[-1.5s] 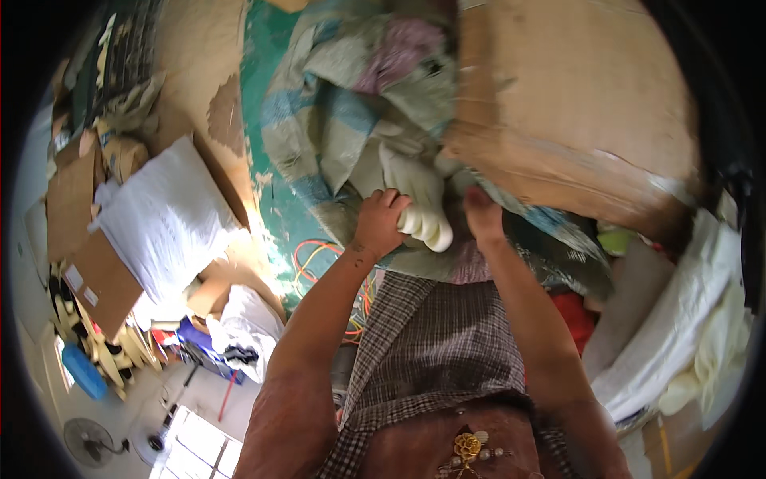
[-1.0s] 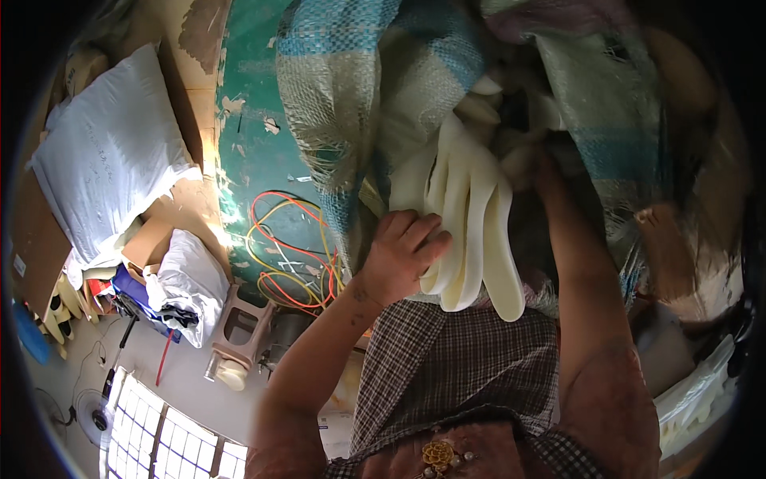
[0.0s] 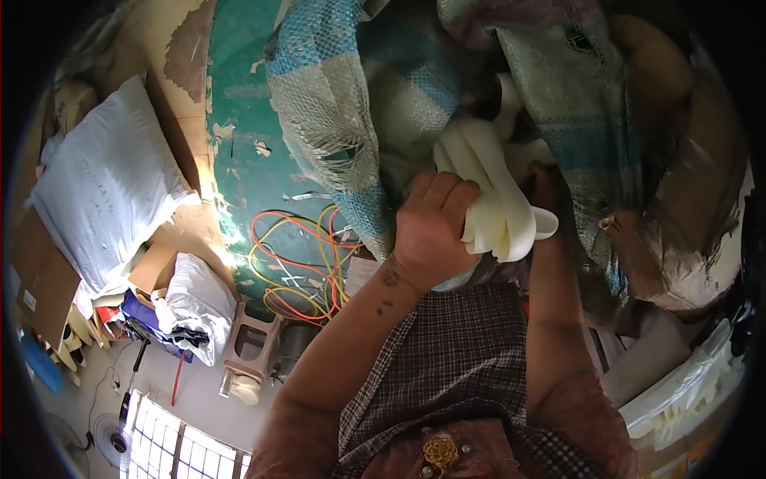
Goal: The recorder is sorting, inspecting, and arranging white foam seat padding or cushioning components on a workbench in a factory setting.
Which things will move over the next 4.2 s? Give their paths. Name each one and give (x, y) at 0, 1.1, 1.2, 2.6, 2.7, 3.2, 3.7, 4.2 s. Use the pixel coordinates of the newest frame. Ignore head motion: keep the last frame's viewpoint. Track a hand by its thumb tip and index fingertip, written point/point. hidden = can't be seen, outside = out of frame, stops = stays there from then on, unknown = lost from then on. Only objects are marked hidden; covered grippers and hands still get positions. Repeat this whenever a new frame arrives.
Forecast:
stack of white foam saddle pads: (491, 198) (503, 306) (447, 302) (665, 451) (664, 442) (669, 397) (678, 378) (646, 422)
left hand: (484, 213)/(478, 190) (512, 374)/(521, 327) (449, 375)/(459, 317) unknown

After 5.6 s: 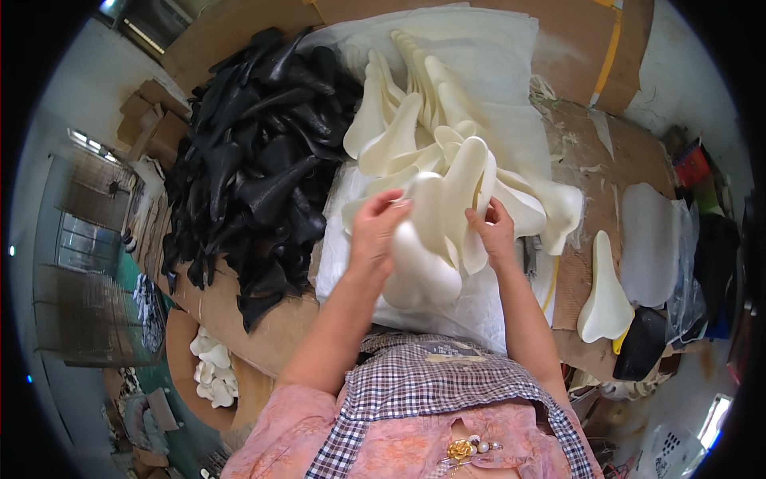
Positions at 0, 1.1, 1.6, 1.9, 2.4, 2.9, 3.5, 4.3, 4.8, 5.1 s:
stack of white foam saddle pads: (449, 222) (510, 219) hidden hidden hidden hidden hidden hidden hidden hidden
metal spray gun: (553, 225) (553, 225) (553, 225) (544, 242) (530, 266) (534, 317) (523, 309) (562, 313) (604, 323) (619, 329)
white foam saddle pad: hidden (349, 280) (369, 249) (354, 188) (396, 138) stops
white foam saddle pad: hidden hidden (434, 237) (434, 237) (476, 259) (446, 256) (406, 207) (419, 163) (409, 155) (422, 170)
white foam saddle pad: hidden hidden (563, 146) (491, 252) (488, 292) stops
left hand: (406, 201)/(400, 192) (336, 284)/(335, 267) (348, 232)/(340, 229) (322, 183)/(315, 186) (463, 273)/(449, 256) (427, 245)/(414, 243) (404, 189)/(390, 192) (395, 181)/(399, 154) (388, 175)/(402, 157) (393, 181)/(405, 169)
right hand: (465, 212)/(484, 195) (538, 208)/(534, 193) (583, 162)/(586, 158) (505, 234)/(508, 222) (524, 280)/(539, 261) (540, 339)/(549, 327) (505, 336)/(516, 301) (533, 337)/(561, 281) (582, 362)/(601, 289) (593, 365)/(617, 297)

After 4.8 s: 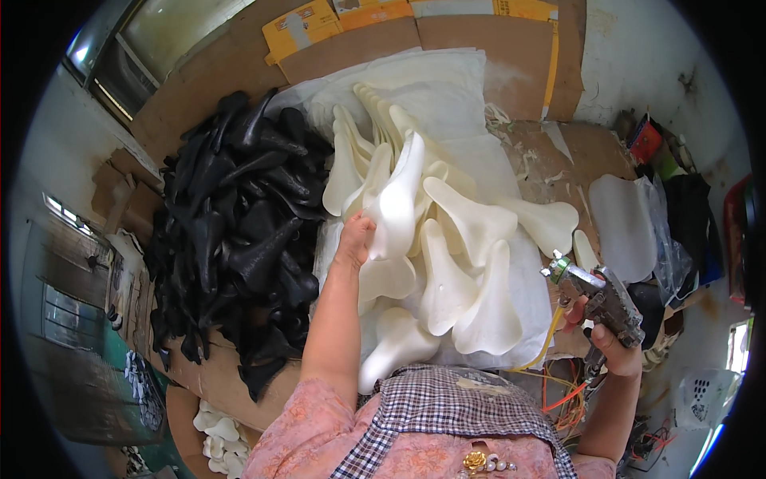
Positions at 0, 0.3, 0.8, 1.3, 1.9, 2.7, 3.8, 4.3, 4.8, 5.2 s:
metal spray gun: (602, 299) (616, 300) (640, 323) (646, 378) (595, 334) (487, 311) (513, 352) (518, 345) (487, 367) (477, 366)
white foam saddle pad: (372, 186) (372, 186) (372, 186) (372, 186) (372, 186) (372, 186) (372, 186) (402, 249) (278, 296) (277, 319)
white foam saddle pad: (395, 204) (407, 215) (443, 211) (615, 272) (625, 264) stops
white foam saddle pad: (397, 342) (397, 342) (397, 342) (397, 342) (397, 342) (350, 308) (327, 269) (329, 310) stops
white foam saddle pad: hidden hidden hidden hidden hidden hidden hidden hidden (336, 282) (357, 267)
left hand: (374, 226)/(384, 207) (379, 231)/(388, 218) (405, 222)/(416, 205) (592, 280)/(592, 264) (394, 278)/(390, 281) (342, 312)/(341, 310) (310, 275)/(313, 253) (375, 275)/(366, 253) (254, 287)/(252, 271) (350, 265)/(353, 255)
right hand: (594, 334)/(591, 274) (604, 334)/(606, 276) (640, 349)/(639, 298) (640, 385)/(648, 361) (590, 354)/(591, 318) (497, 338)/(482, 288) (500, 381)/(509, 328) (493, 373)/(523, 317) (471, 395)/(484, 344) (456, 396)/(475, 340)

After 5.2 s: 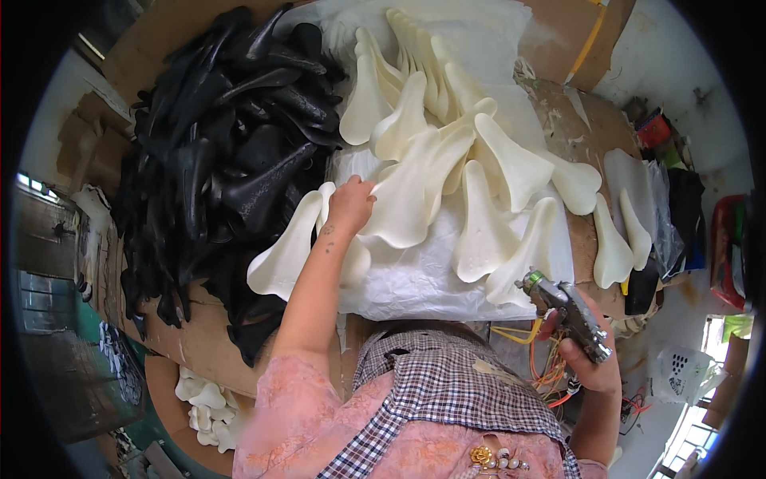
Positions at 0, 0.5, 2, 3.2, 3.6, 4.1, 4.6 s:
metal spray gun: (570, 314) (583, 322) (623, 347) (568, 308) (544, 288) (592, 296) (650, 302)
white foam saddle pad: (527, 260) (527, 260) (527, 260) (527, 260) (288, 218) (282, 221) (282, 221)
white foam saddle pad: (401, 201) (400, 191) (277, 173) stops
white foam saddle pad: (481, 231) (481, 231) (481, 231) (299, 229) (324, 192) stops
white foam saddle pad: hidden (431, 176) (431, 176) (431, 176) (431, 176) (440, 188) (431, 215)
left hand: (371, 201)/(373, 189) (371, 202)/(368, 191) (403, 241)/(383, 222) (364, 181)/(367, 172) (256, 173)/(230, 158) (405, 192)/(407, 187) (397, 215)/(394, 211)
right hand: (557, 346)/(565, 286) (568, 350)/(575, 298) (616, 363)/(619, 327) (554, 334)/(567, 288) (535, 312)/(543, 269) (576, 323)/(592, 271) (639, 326)/(645, 279)

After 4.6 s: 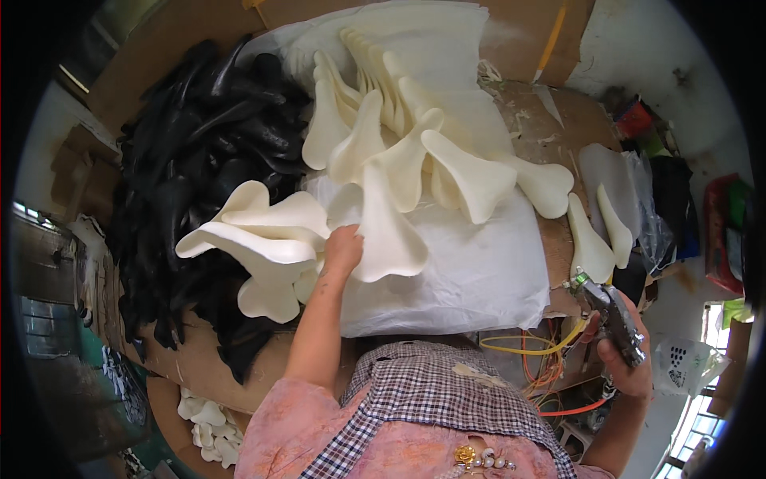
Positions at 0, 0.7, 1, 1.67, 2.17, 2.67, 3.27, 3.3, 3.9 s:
metal spray gun: (613, 317) (636, 254) (623, 253) (632, 257) (613, 259) (647, 269) (615, 241) (604, 246) (602, 236)
white foam saddle pad: (542, 186) (542, 186) (542, 186) (531, 182) (471, 220) (506, 221) (515, 225) stops
white foam saddle pad: (474, 177) (484, 195) (403, 265) (386, 278) stops
white foam saddle pad: (358, 144) (358, 144) (358, 144) (358, 144) (358, 144) (358, 144) (351, 140) (351, 140) (324, 180)
left hand: (360, 237)/(358, 232) (456, 206)/(451, 199) (372, 281)/(367, 271) (556, 197)/(554, 165) (454, 255)/(434, 238) (490, 252)/(475, 242) (353, 174)/(356, 156) (356, 174)/(361, 158) (307, 219)/(307, 211)
right hand: (598, 345)/(608, 292) (634, 271)/(627, 237) (623, 268)/(615, 238) (632, 270)/(624, 245) (614, 279)/(604, 243) (647, 285)/(638, 250) (602, 265)/(599, 221) (597, 266)/(594, 222) (593, 259)/(591, 219)

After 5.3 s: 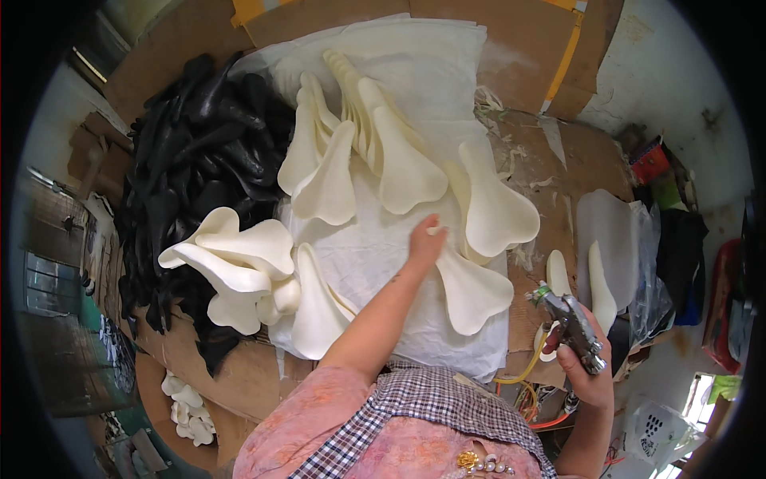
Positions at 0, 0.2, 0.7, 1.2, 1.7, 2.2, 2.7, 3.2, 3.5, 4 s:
metal spray gun: (572, 328) (565, 287) (572, 289) (559, 258) (544, 279) (465, 283) (521, 248) (538, 255) (500, 234) (433, 186)
white foam saddle pad: (328, 186) (328, 186) (328, 186) (328, 186) (328, 186) (324, 184) (348, 248) (328, 249) stops
white foam saddle pad: (407, 170) (407, 170) (464, 218) (433, 241) stops
white foam saddle pad: hidden hidden (384, 136) (388, 133) (433, 132) (473, 187) stops
white foam saddle pad: hidden hidden hidden hidden (371, 121) (371, 121) (371, 121) (367, 117) (347, 201) (315, 256)
left hand: (443, 227)/(438, 220) (382, 204)/(366, 192) (440, 242)/(435, 228) (376, 168)/(367, 160) (417, 163)/(408, 164) (306, 214)/(303, 188) (343, 247)/(333, 256) (363, 145)/(360, 145) (342, 233)/(338, 234) (262, 164)/(263, 160)
right hand: (558, 351)/(568, 303) (547, 310)/(559, 265) (557, 313)/(566, 262) (536, 280)/(553, 229) (529, 310)/(545, 257) (447, 311)/(457, 260) (497, 267)/(515, 223) (514, 282)/(531, 230) (488, 265)/(498, 213) (407, 226)/(427, 166)

